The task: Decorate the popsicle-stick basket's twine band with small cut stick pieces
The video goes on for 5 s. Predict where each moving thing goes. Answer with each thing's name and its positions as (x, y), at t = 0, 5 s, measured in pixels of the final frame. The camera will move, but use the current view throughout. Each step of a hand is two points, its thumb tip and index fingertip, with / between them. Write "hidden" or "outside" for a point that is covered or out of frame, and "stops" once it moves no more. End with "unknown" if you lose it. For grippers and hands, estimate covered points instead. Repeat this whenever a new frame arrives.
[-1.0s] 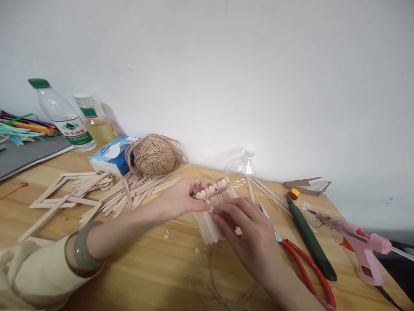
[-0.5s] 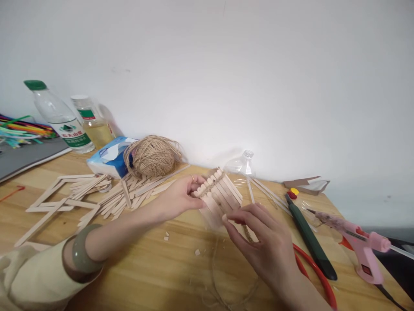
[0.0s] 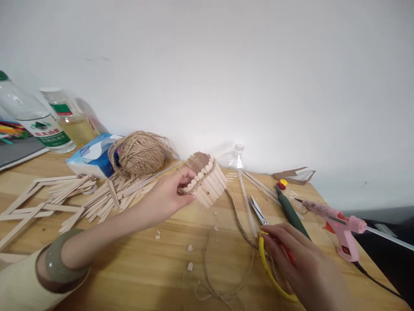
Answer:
popsicle-stick basket with twine band: (205, 180) (225, 210)
left hand: (196, 195)/(199, 184) (214, 211)/(213, 192)
right hand: (268, 237)/(262, 233) (332, 222)/(331, 228)

